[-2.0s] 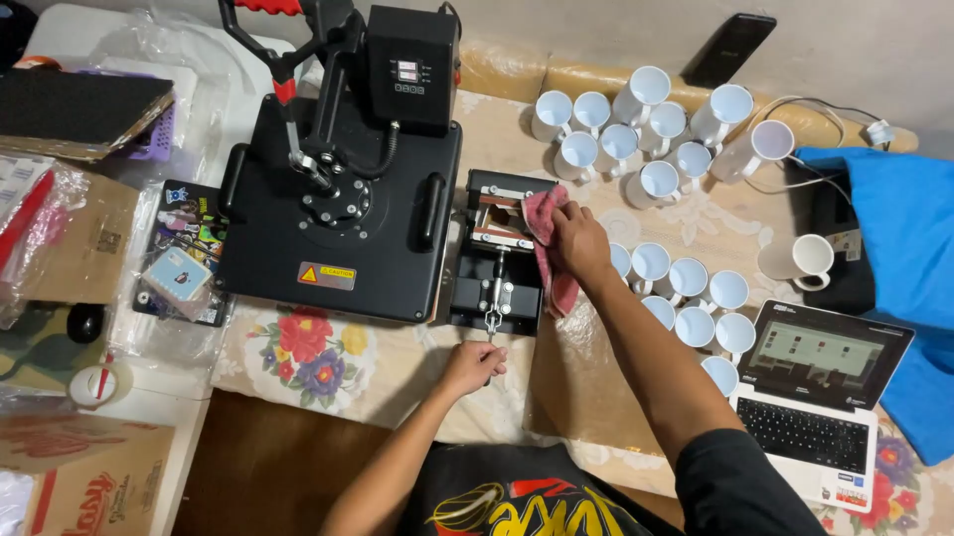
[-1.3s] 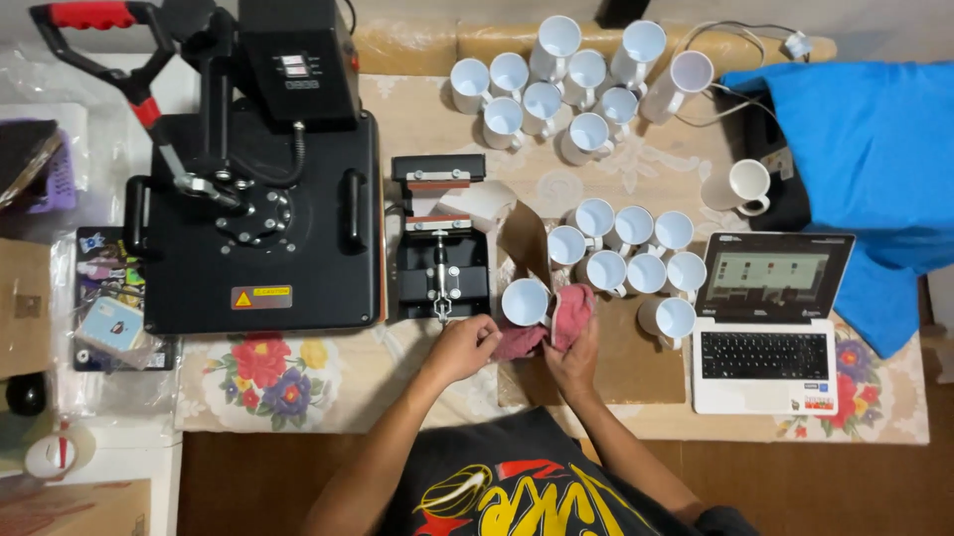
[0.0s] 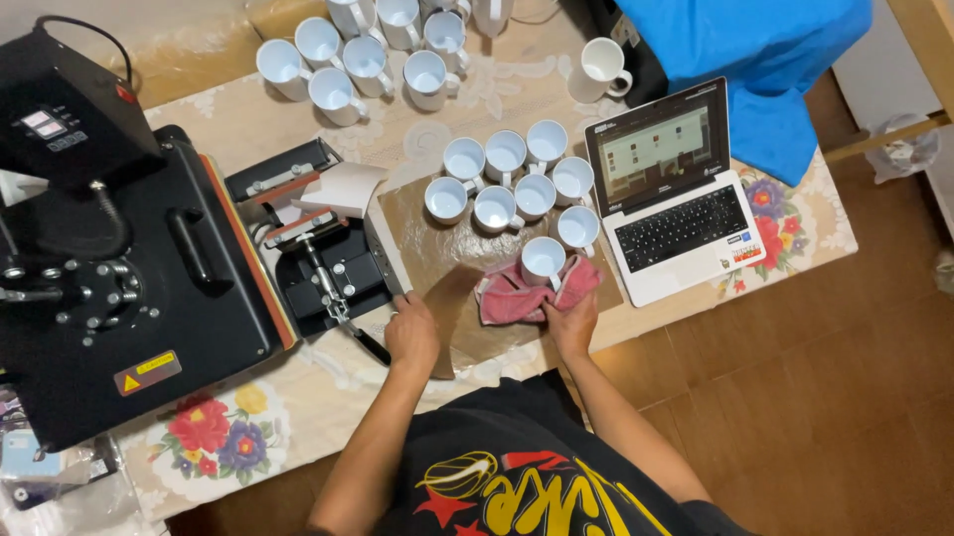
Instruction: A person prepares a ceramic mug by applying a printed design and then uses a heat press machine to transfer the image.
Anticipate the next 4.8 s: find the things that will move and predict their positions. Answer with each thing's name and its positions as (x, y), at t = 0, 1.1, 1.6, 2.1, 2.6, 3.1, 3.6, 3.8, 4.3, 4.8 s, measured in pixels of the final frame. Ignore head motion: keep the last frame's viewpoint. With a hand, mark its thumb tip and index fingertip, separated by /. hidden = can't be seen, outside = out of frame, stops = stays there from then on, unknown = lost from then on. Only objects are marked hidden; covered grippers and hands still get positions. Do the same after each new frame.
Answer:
pink cloth: (525, 295) (546, 317) (498, 299) (501, 290) (518, 316) stops
white ceramic mug: (543, 261) (548, 234) (542, 238) (542, 238) (542, 238) (542, 238) (542, 238) hidden hidden hidden
white ceramic mug: (425, 79) (425, 79) (425, 79) (425, 79) (425, 79) (427, 82) (450, 122) (466, 203) (510, 263) (560, 240)
printed design paper: hidden hidden hidden hidden hidden hidden (418, 68) (460, 154) (457, 206) (458, 235)
white paper sheet: (343, 189) (343, 189) (346, 186) (311, 202) (390, 209) (435, 287) (450, 308) (451, 316) (472, 392) (472, 392)
brown teflon sheet: (452, 307) (445, 345) stops
left hand: (434, 326)/(413, 304) (543, 267)/(545, 217) (358, 197)/(335, 204) (350, 151)/(345, 132) (381, 243)/(385, 239) (415, 266)/(415, 260) (441, 313)/(407, 283) (446, 317)/(412, 288) (481, 253)/(473, 208) (456, 238)/(466, 227)
right hand: (541, 302)/(577, 283) (573, 324)/(578, 301) (512, 315)/(500, 287) (507, 333)/(494, 310) (503, 164)/(508, 144) (452, 97)/(452, 90) (476, 140)/(481, 132) (495, 215)/(495, 206) (548, 250)/(544, 258) (604, 201)/(587, 217)

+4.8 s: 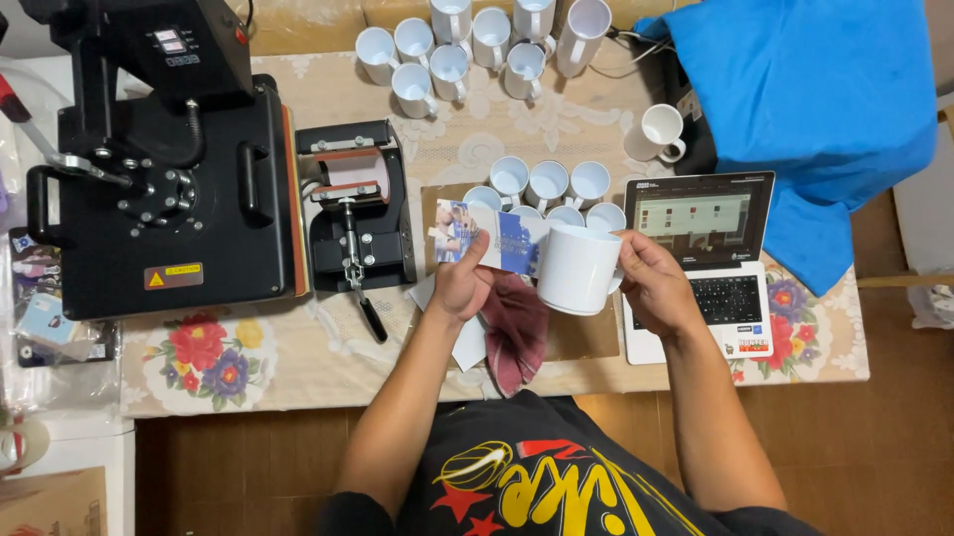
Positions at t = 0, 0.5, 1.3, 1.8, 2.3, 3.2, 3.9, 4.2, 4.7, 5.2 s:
white ceramic mug: (577, 268) (550, 247) (545, 246) (537, 249) (540, 246) (520, 245) (522, 247) (535, 243) (506, 236) (510, 279)
printed design paper: (486, 238) (499, 229) (523, 239) (525, 252) (535, 250) (508, 275) (519, 279) (532, 274) (507, 262) (511, 298)
white paper sheet: (464, 337) (464, 337) (464, 337) (464, 337) (464, 337) (464, 337) (464, 337) (464, 337) (464, 337) (445, 312)
left hand: (483, 240)/(495, 234) (491, 228)/(502, 258) (522, 257)/(519, 228) (522, 276)/(519, 243) (564, 298)/(537, 251) (536, 303)/(512, 227) (547, 300)/(505, 193) (565, 292)/(522, 194) (551, 280)/(468, 183) (460, 324)/(412, 325)
right hand: (627, 243)/(607, 254) (590, 239)/(595, 261) (567, 238)/(569, 261) (564, 242)/(565, 262) (573, 243)/(575, 265) (554, 278)/(574, 274) (566, 280)/(582, 255) (573, 269)/(589, 244) (541, 258)/(554, 228) (534, 299)/(550, 286)

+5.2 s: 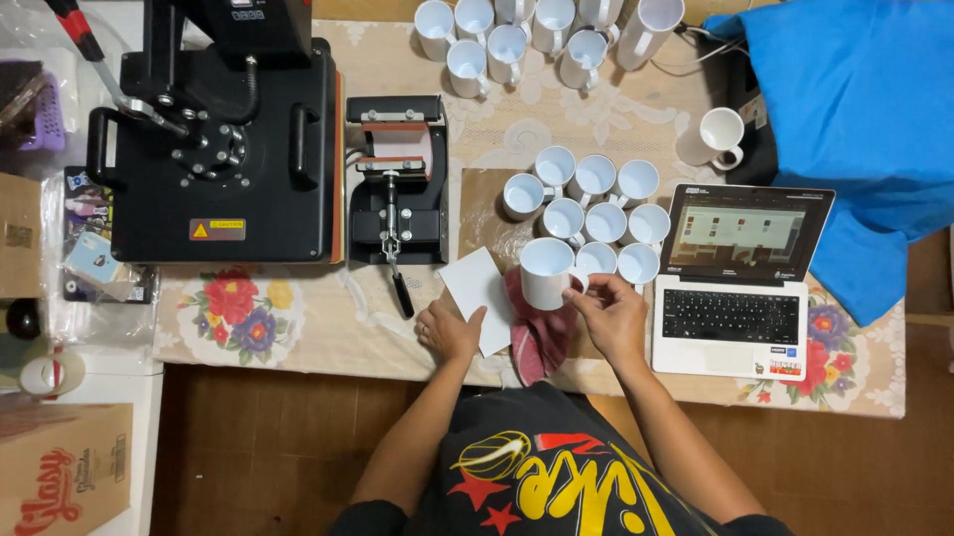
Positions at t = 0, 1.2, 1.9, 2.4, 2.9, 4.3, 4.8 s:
white ceramic mug: (547, 271) (507, 286) (559, 306) (559, 327) (557, 241) (558, 241) (530, 249)
white paper sheet: (479, 296) (473, 263) (476, 267) (488, 281) (530, 257) (542, 265) (521, 277)
brown teflon sheet: hidden (510, 208) (542, 241) (535, 277) (586, 201) (603, 270) (583, 282)
left hand: (487, 311)/(439, 306) (478, 250)/(477, 238) (513, 228)/(532, 209) (519, 288)/(511, 310) (523, 252)/(536, 224) (511, 310)/(516, 262) (555, 304)/(514, 221)
right hand: (568, 293)/(585, 283) (551, 301)/(562, 302) (587, 306)/(600, 300) (596, 320)/(602, 309) (581, 272)/(598, 259) (579, 284)/(605, 275) (565, 289)/(594, 280)

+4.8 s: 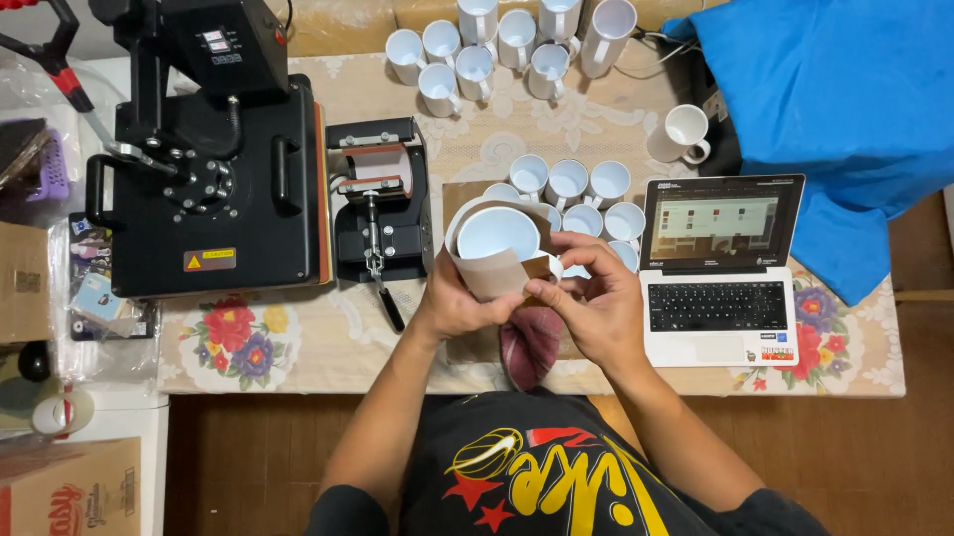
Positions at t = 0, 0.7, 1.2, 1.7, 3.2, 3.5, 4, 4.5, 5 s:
white ceramic mug: (498, 247) (491, 257) (491, 255) (489, 255) (514, 268) (523, 264) (468, 251) (376, 248) (415, 207)
white paper sheet: (489, 274) (495, 289) (498, 291) (492, 293) (521, 306) (528, 297) (471, 282) (375, 276) (415, 228)
brown teflon sheet: (534, 268) (537, 276) (492, 210) (516, 274) hidden hidden (461, 211) (367, 213) (408, 173)
left hand: (527, 299)/(483, 223) (521, 313)/(491, 211) (524, 306)/(505, 211) (526, 312)/(497, 217) (553, 321)/(523, 221) (560, 329)/(520, 219) (497, 301)/(485, 244) (401, 296)/(377, 216) (364, 239)/(331, 201)
right hand: (532, 282)/(560, 271) (529, 291)/(553, 273) (532, 285)/(556, 265) (527, 298)/(551, 276) (548, 311)/(572, 278) (552, 292)/(576, 276) (493, 280)/(521, 267) (404, 279)/(425, 269) (426, 223)/(450, 216)

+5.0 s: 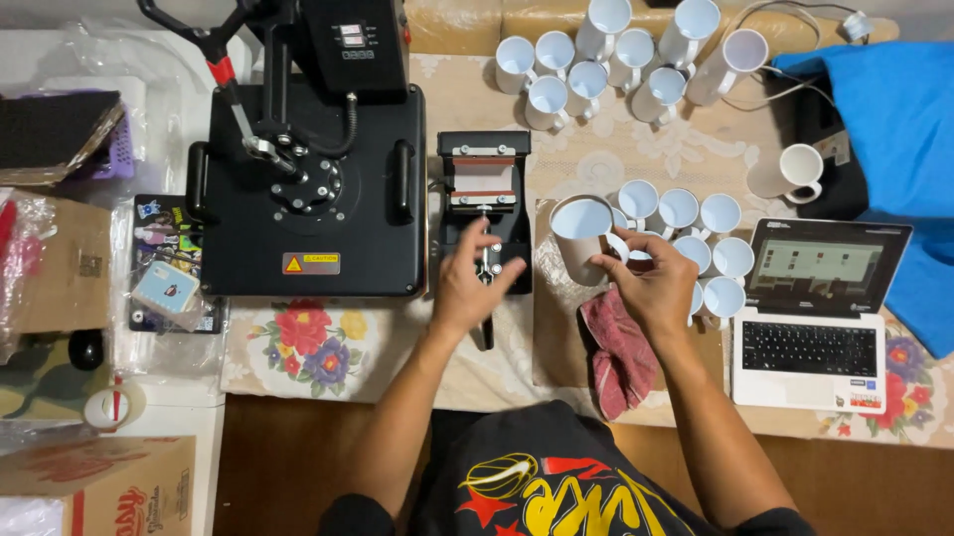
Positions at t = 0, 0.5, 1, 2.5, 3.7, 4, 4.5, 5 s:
white ceramic mug: (583, 235) (593, 262) (567, 201) (486, 191) (480, 195) (479, 195) (479, 195) (489, 185)
white paper sheet: (580, 258) (589, 274) (558, 186) (472, 182) hidden hidden hidden hidden
brown teflon sheet: (580, 199) (589, 219) hidden hidden hidden hidden hidden hidden
mug press lever with black handle: (487, 331) (487, 331) (487, 331) (483, 326) (481, 327) (480, 326) (478, 326) (468, 257)
left hand: (521, 264)/(485, 220) (421, 98)/(365, 53) (431, 131)/(387, 89) (509, 328)/(487, 329) (506, 340)/(475, 324) (507, 343)/(477, 328) (507, 348)/(475, 330) (497, 288)/(475, 273)
right hand: (596, 254)/(623, 250) (603, 274)/(626, 269) (581, 203)/(583, 185) (531, 187)/(527, 183) (479, 179)/(478, 182) (479, 179)/(478, 181) (482, 182)/(479, 179) (579, 141)/(594, 138)

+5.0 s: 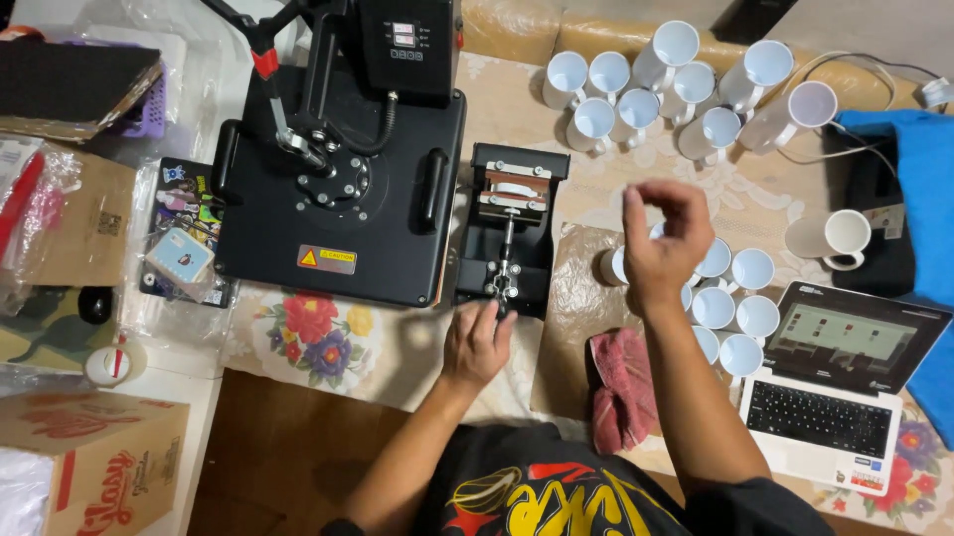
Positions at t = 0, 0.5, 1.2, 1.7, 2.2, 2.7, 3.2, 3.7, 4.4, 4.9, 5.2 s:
pink cloth: (622, 387) (622, 387) (643, 380) (749, 456) (748, 423) (849, 507) stops
mug press lever with black handle: (499, 305) (530, 239) (550, 248) (813, 415) stops
left hand: (516, 317)/(496, 301) (532, 209)/(525, 210) (530, 206)/(525, 207) (665, 442)/(658, 383) (602, 388)/(606, 369) (791, 508)/(802, 502) (799, 452)/(785, 422) (793, 448)/(774, 419) (804, 450)/(781, 415) (809, 462)/(786, 427) (814, 452)/(784, 421)
right hand: (629, 187)/(646, 188) (586, 406)/(594, 398) (615, 391)/(649, 371) (676, 453)/(682, 426) (819, 520)/(835, 497) (838, 504)/(838, 484) (814, 489)/(831, 440) (802, 495)/(823, 441) (806, 496)/(809, 439) (797, 495)/(811, 440) (797, 493)/(812, 437)

